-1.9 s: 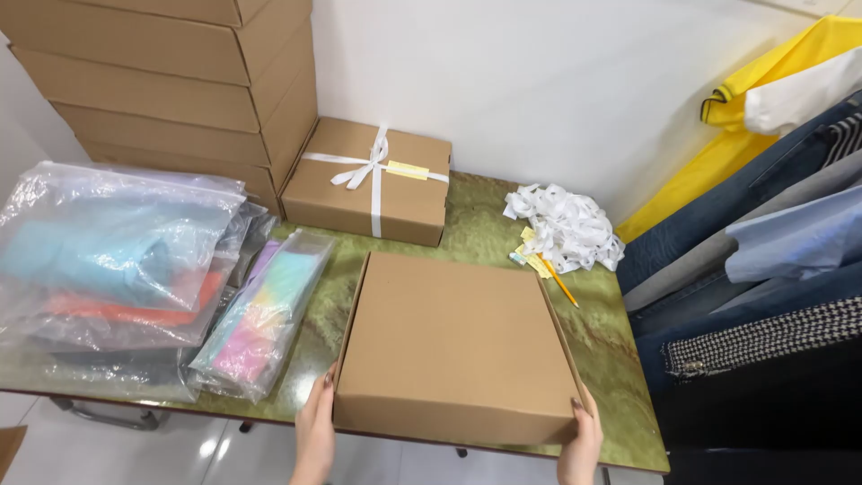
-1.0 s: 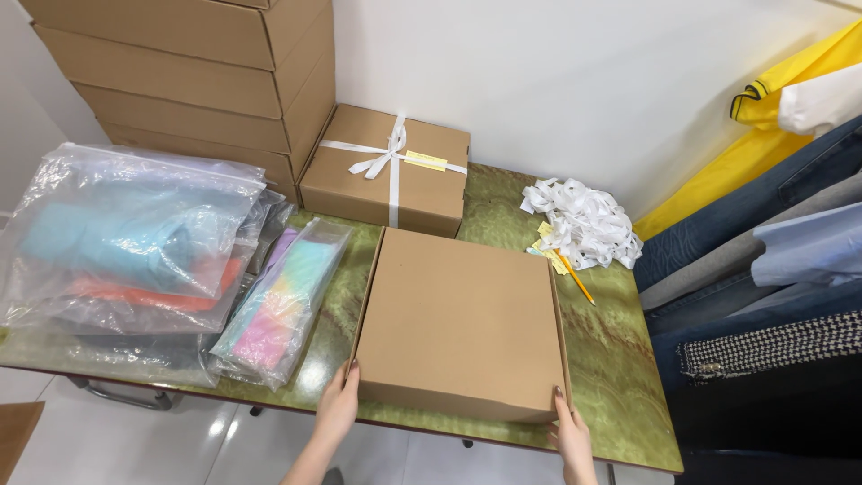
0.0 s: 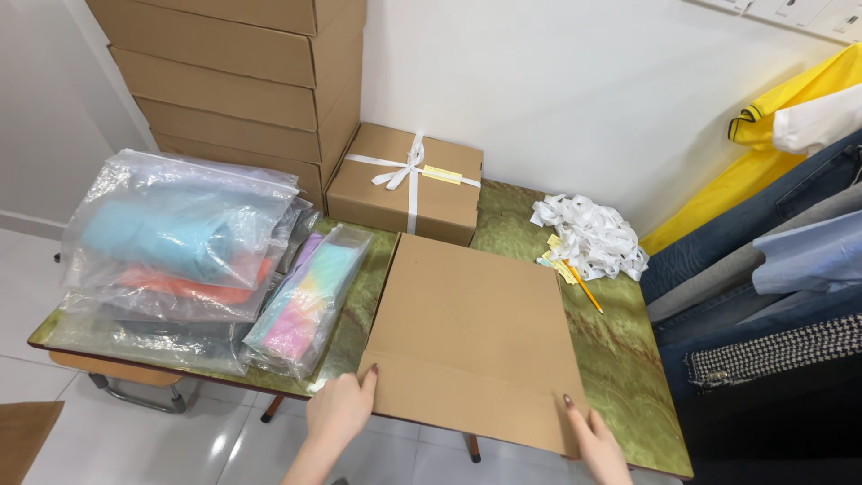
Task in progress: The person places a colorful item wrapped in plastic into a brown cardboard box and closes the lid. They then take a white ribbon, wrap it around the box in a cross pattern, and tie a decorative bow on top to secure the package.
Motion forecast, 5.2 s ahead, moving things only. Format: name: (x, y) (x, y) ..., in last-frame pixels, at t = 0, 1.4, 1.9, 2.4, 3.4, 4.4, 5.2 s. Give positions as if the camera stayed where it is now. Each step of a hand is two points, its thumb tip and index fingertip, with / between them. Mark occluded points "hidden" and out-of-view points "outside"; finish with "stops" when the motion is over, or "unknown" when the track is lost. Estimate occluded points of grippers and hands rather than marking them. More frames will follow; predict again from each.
brown cardboard mailer box: (473, 337) (467, 234) (474, 240) (467, 250) stops
pastel rainbow items in clear plastic bags: (308, 299) (308, 299) (308, 299) (308, 299) (314, 305) (336, 283) (461, 299)
left hand: (373, 367)/(358, 401) (400, 177)/(403, 155) (417, 198)/(402, 183) (420, 210)/(402, 193) (283, 333)/(256, 354) (293, 315)/(275, 324) (414, 288)/(404, 275)
right hand: (567, 398)/(587, 407) (591, 171)/(620, 160) (541, 199)/(568, 189) (525, 209)/(551, 204) (333, 233)/(348, 217) (371, 208)/(383, 210) (515, 304)/(525, 303)

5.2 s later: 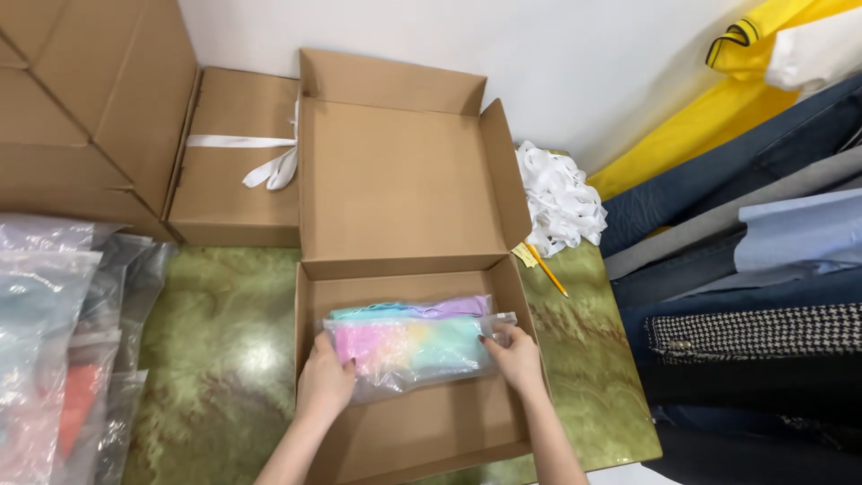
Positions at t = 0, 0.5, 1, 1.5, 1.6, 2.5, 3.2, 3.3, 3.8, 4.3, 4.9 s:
brown cardboard mailer box: (408, 290) (408, 290) (408, 265) (423, 257) (422, 268) (461, 411) (432, 397) (432, 397) (435, 404) (450, 449) (510, 448)
left hand: (349, 362)/(331, 340) (319, 217)/(292, 193) (305, 180)/(298, 193) (310, 220)/(303, 229) (306, 252)/(307, 242) outside outside outside outside/(282, 473) outside outside
right hand: (484, 339)/(494, 328) (526, 254)/(547, 233) (506, 184)/(513, 187) (558, 212)/(543, 229) (560, 229)/(543, 254) (643, 455)/(660, 408) outside/(568, 457) outside/(585, 461) (556, 474)/(554, 436) (628, 480)/(590, 459) (717, 469)/(680, 431)

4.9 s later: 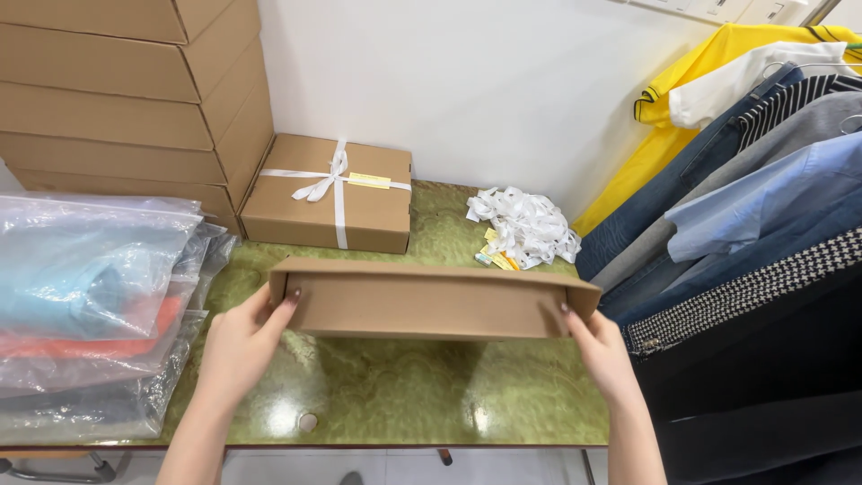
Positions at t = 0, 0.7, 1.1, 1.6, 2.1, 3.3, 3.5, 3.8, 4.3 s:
brown cardboard mailer box: (431, 303) (430, 281) (428, 285) (428, 287) (418, 339) (322, 319) (322, 307) stops
left hand: (291, 298)/(297, 296) (291, 263)/(284, 265) (267, 247)/(269, 236) (308, 289)/(274, 256) (287, 384)/(255, 330) (322, 314)/(299, 301) (380, 278)/(366, 266) (409, 253)/(395, 229) (412, 251)/(396, 230)
right hand: (566, 309)/(555, 304) (572, 272)/(570, 294) (597, 246)/(562, 250) (536, 300)/(575, 264) (528, 386)/(572, 337) (445, 318)/(444, 311) (459, 279)/(461, 275) (488, 228)/(507, 218) (490, 212)/(493, 222)

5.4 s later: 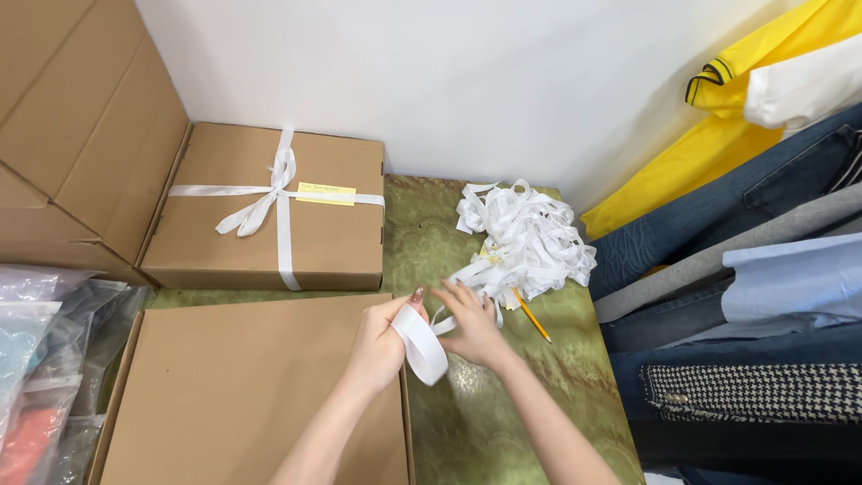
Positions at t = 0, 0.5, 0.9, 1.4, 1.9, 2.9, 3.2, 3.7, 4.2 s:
long white ribbon: (428, 337) (385, 305) (404, 333) (397, 317) (331, 312) (325, 337) (304, 349) (288, 359) (297, 354)
left hand: (417, 296)/(427, 336) (249, 279)/(272, 318) (333, 360)/(299, 295) (431, 330)/(438, 350) (353, 293)/(365, 336) (229, 336)/(235, 366) (187, 357)/(159, 362) (355, 391)/(373, 417) (280, 381)/(301, 373)
right hand: (433, 343)/(429, 290) (483, 265)/(485, 291) (480, 246)/(505, 287) (395, 326)/(381, 298) (363, 396)/(360, 363) (423, 359)/(428, 364) (423, 362)/(431, 375) (372, 382)/(372, 408) (443, 370)/(429, 381)

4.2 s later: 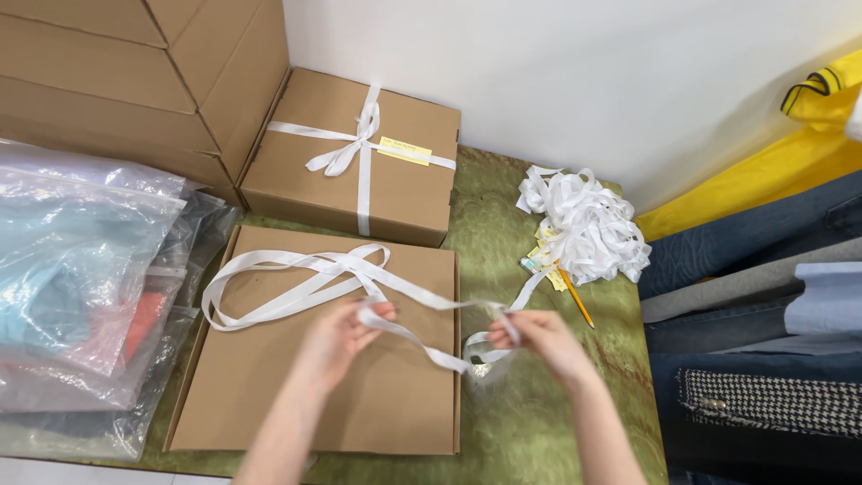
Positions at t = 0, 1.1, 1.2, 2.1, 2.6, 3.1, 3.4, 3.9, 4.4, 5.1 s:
brown cardboard mailer box: (330, 341) (330, 341) (330, 341) (366, 343) (425, 354) (415, 357) stops
long white ribbon: (377, 283) (340, 271) (333, 276) (375, 300) (432, 317) (430, 317) (415, 276) (409, 301) (408, 303) (400, 307)
left hand: (360, 303)/(377, 301) (24, 291)/(10, 286) (5, 292)/outside (286, 318)/(245, 297) (350, 336)/(318, 328) (392, 345)/(390, 347) (296, 320)/(298, 317) (193, 310)/(147, 307) (328, 364)/(323, 369) (374, 340)/(363, 313)
right hand: (507, 319)/(491, 329) (406, 273)/(410, 276) (423, 275)/(428, 282) (479, 331)/(483, 326) (539, 330)/(558, 312) (456, 324)/(460, 326) (519, 294)/(516, 310) (581, 302)/(582, 306) (450, 315)/(449, 285) (424, 309)/(425, 303)

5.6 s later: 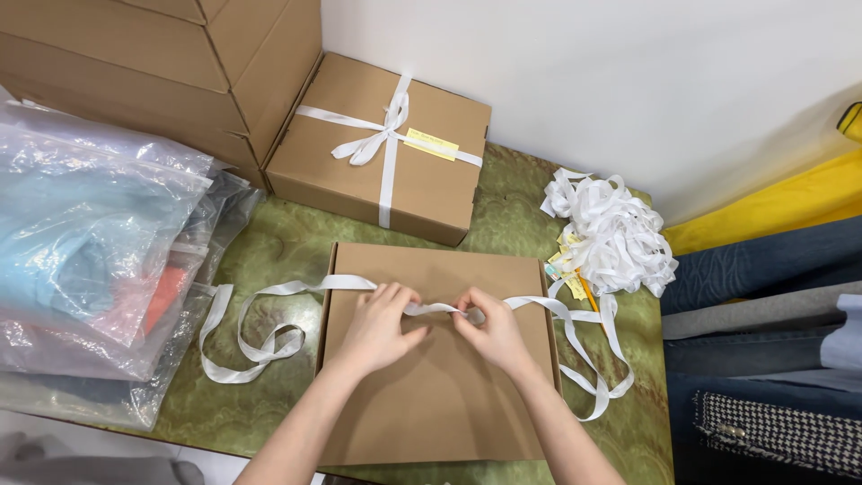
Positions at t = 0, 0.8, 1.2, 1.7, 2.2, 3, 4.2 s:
long white ribbon: (435, 309) (424, 332) (412, 334) (427, 325) (439, 326) stops
left hand: (422, 333)/(418, 309) (392, 329)/(389, 338) (393, 335)/(386, 346) (346, 327)/(344, 339) (314, 326)/(312, 337) (316, 324)/(317, 328) (322, 302)/(322, 310)
right hand: (453, 317)/(459, 316) (444, 355)/(461, 346) (426, 331)/(417, 315) (504, 327)/(501, 331) (562, 332)/(561, 333) (549, 335)/(544, 332) (557, 313)/(551, 322)

